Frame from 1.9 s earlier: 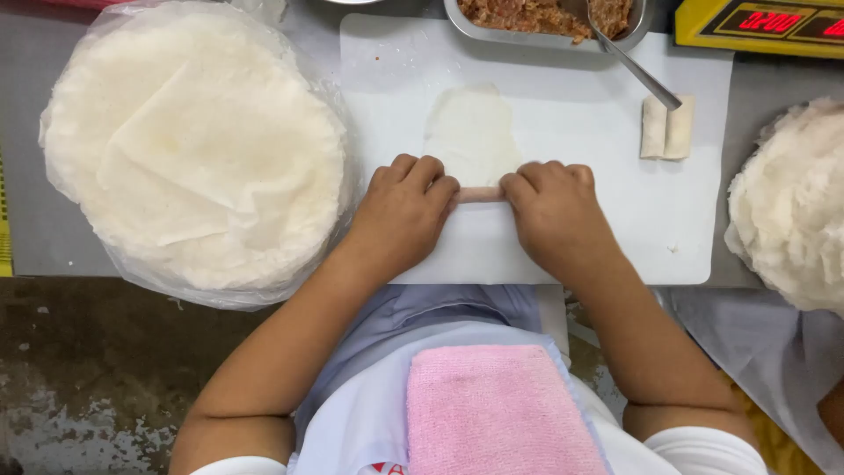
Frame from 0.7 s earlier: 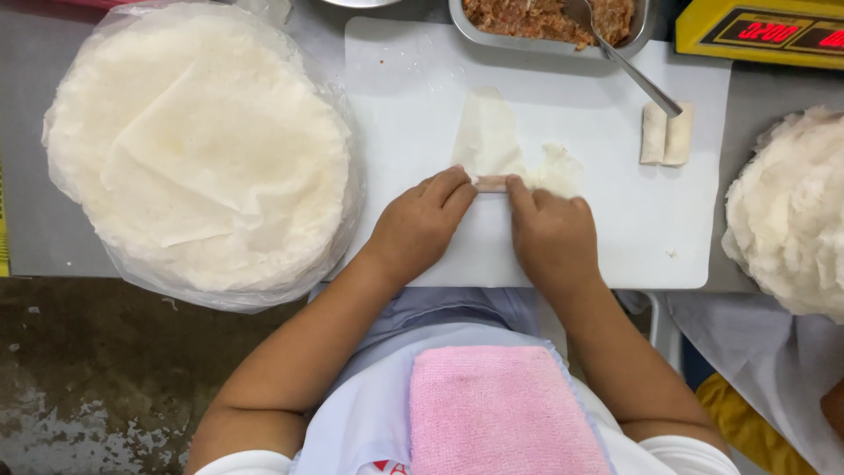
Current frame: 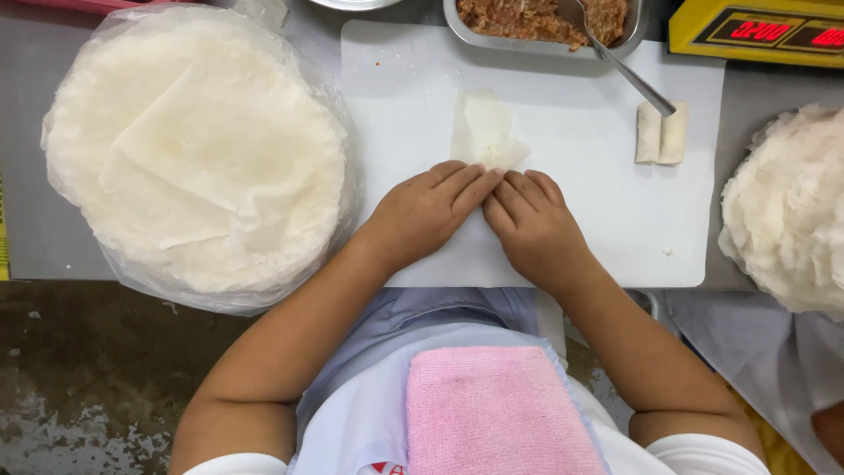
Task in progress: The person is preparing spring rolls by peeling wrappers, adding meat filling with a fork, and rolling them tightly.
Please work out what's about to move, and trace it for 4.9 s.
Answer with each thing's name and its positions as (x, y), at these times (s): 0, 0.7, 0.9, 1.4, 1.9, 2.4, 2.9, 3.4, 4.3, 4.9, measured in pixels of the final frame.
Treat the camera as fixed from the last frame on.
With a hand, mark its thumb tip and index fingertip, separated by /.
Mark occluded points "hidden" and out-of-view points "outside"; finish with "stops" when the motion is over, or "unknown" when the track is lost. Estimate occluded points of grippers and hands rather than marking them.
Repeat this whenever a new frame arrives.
spring roll: (485, 156) (482, 148) (481, 155) (487, 167) (481, 166) (480, 168) (485, 159) (485, 180) (480, 199) (467, 208)
left hand: (470, 195)/(495, 173) (464, 194)/(500, 168) (462, 188)/(484, 169) (474, 174)/(476, 172) (466, 193)/(478, 179) (470, 174)/(470, 170) (462, 170)/(474, 165) (469, 188)/(468, 180) (456, 211)/(461, 201) (432, 231)/(455, 218)
right hand: (492, 204)/(482, 192) (492, 198)/(484, 195) (496, 192)/(486, 186) (498, 178)/(506, 155) (495, 195)/(490, 183) (488, 178)/(488, 169) (494, 158)/(494, 151) (491, 198)/(491, 170) (491, 175)/(490, 158) unknown

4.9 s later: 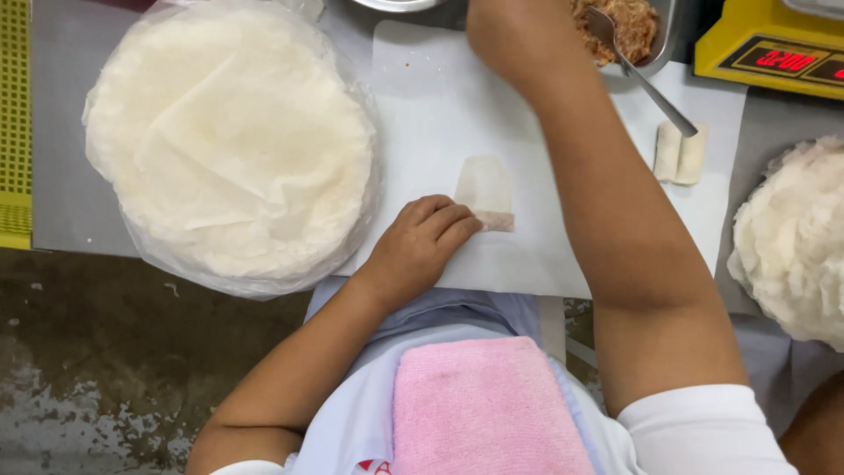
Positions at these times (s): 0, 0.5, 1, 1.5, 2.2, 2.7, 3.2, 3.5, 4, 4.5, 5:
spring roll: (489, 215) (495, 231) (493, 239) (492, 234) (478, 231) (484, 217) (489, 209) (489, 204) (494, 186) (484, 169) (729, 163)
left hand: (452, 235)/(477, 224) (462, 252)/(479, 247) (445, 251)/(475, 249) (470, 250)/(479, 244) (469, 230)/(468, 228) (474, 224)/(474, 216) (479, 203)/(475, 200) (473, 190)/(469, 193) (477, 176)/(474, 181) (463, 166)/(469, 165) (423, 243)/(437, 230)

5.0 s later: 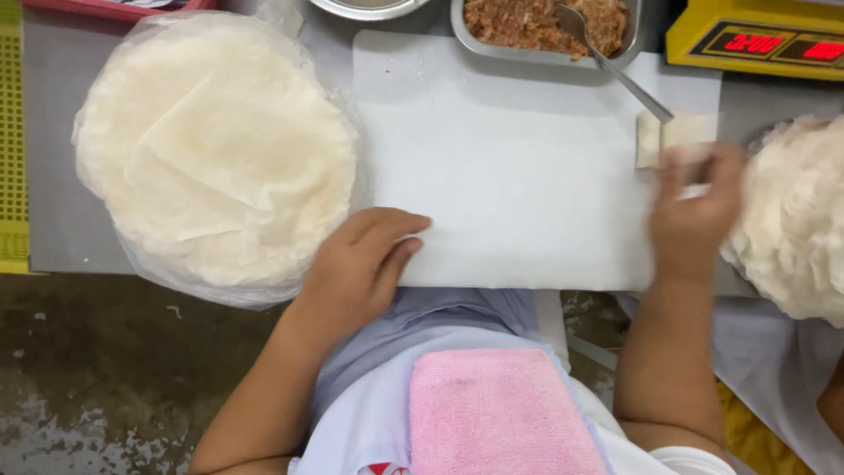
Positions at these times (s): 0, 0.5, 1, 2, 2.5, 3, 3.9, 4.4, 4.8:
spring roll wrapper / spring roll: (222, 145) (243, 145) (405, 209) (479, 178) (485, 173) (481, 194) stops
metal fork: (613, 70) (613, 70) (613, 70) (613, 70) (613, 70) (613, 70) (607, 22) (622, 56) (563, 235)
portion of meat filling: hidden hidden hidden hidden hidden hidden hidden (541, 54) (475, 233)
left hand: (405, 237)/(418, 224) (193, 176)/(176, 172) (392, 222)/(378, 155) (431, 145)/(444, 133) (438, 184)/(444, 103) (434, 257)/(448, 248) (496, 289)/(518, 247) (451, 272)/(460, 272) (448, 259)/(454, 275)
right hand: (655, 156)/(674, 163) (607, 154)/(615, 141) (513, 178)/(494, 145) (517, 213)/(535, 172) (537, 151)/(559, 128) (548, 232)/(529, 222) (677, 41)/(635, 17) (664, 75)/(668, 73) (599, 256)/(590, 246)

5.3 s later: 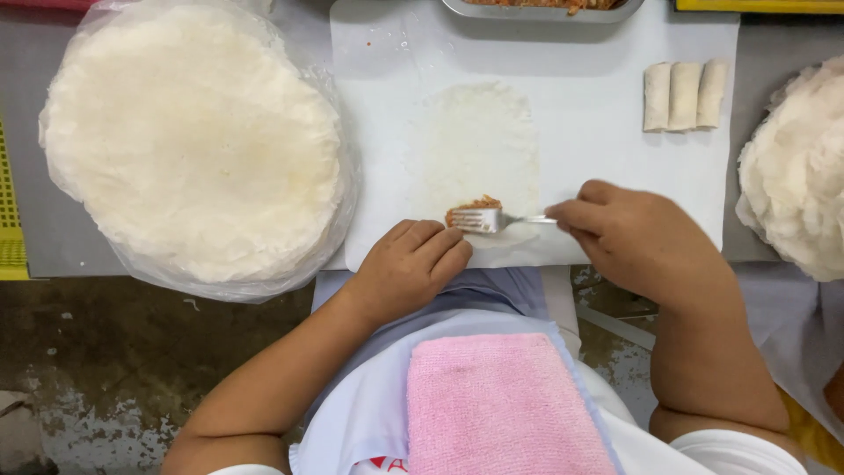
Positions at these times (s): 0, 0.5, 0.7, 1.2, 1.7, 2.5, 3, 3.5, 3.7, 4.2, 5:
spring roll wrapper / spring roll: (480, 166) (480, 166) (481, 155) (478, 169) (476, 176) (487, 174) (483, 174) (471, 191) (471, 208) (487, 189) (484, 183)
metal fork: (525, 219) (566, 132) (599, 24) (607, 4) stops
left hand: (452, 241)/(457, 252) (449, 244)/(457, 247) (443, 205)/(452, 200) (465, 217)/(466, 200) (437, 182)/(431, 181) (463, 190)/(465, 185) (459, 181)/(467, 179) (422, 185)/(413, 191) (437, 204)/(421, 202) (468, 231)/(483, 207) (471, 217)/(490, 207)
right hand: (579, 223)/(560, 211) (622, 157)/(601, 143) (646, 57)/(629, 43) (494, 216)/(502, 201) (523, 160)/(514, 153) (526, 214)/(512, 178) (531, 204)/(512, 178) (526, 218)/(514, 203) (515, 239)/(504, 224) (506, 240)/(486, 217) (520, 150)/(524, 133)

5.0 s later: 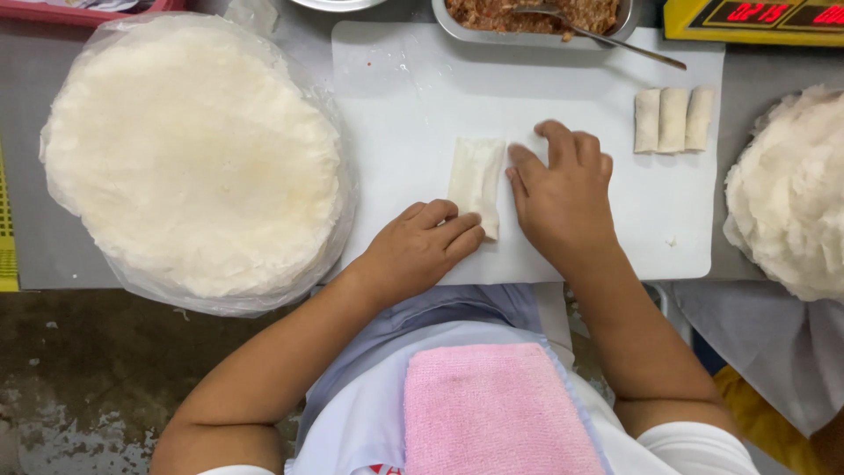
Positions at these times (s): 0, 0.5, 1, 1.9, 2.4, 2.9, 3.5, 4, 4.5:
spring roll wrapper / spring roll: (480, 205) (479, 201) (476, 193) (471, 216) (457, 241) (457, 244) (456, 242) (454, 231) (454, 226)
left hand: (467, 237)/(486, 227) (471, 210)/(473, 204) (469, 199)/(465, 192) (450, 235)/(453, 216) (421, 252)/(437, 245) (434, 260)/(445, 248) (441, 261)/(440, 247) (446, 251)/(443, 241) (442, 219)/(435, 219)
right hand: (515, 174)/(518, 157) (488, 215)/(495, 197) (489, 183)/(496, 173) (483, 120)/(459, 84) (458, 114)/(385, 52) (506, 215)/(439, 200) (554, 240)/(482, 216) (460, 247)/(457, 234) (465, 222)/(476, 224)

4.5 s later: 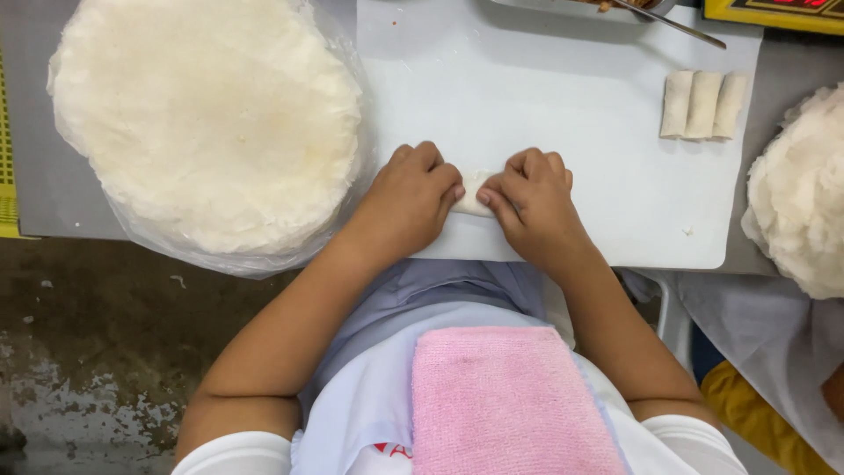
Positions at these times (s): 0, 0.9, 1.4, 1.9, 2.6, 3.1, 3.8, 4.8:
spring roll wrapper / spring roll: (472, 195) (475, 171) (504, 240) (664, 85) (652, 106) stops
thin spring roll wrapper: hidden hidden hidden (207, 110) (198, 139) (339, 67) (476, 145) (504, 164)
metal fork: (653, 16) (653, 16) (653, 16) (653, 16) (653, 16) (653, 16) (653, 16) (634, 7)
left hand: (460, 188)/(451, 188) (467, 171)/(467, 162) (447, 243)/(459, 223) (194, 160)/(133, 129) (136, 206)/(74, 166) (178, 202)/(109, 159) (494, 161)/(493, 91) (474, 232)/(478, 231)
right hand: (483, 193)/(492, 197) (486, 175)/(487, 170) (527, 243)/(522, 222) (630, 122)/(641, 102) (225, 194)/(221, 179) outside (502, 168)/(498, 97) (668, 46)/outside

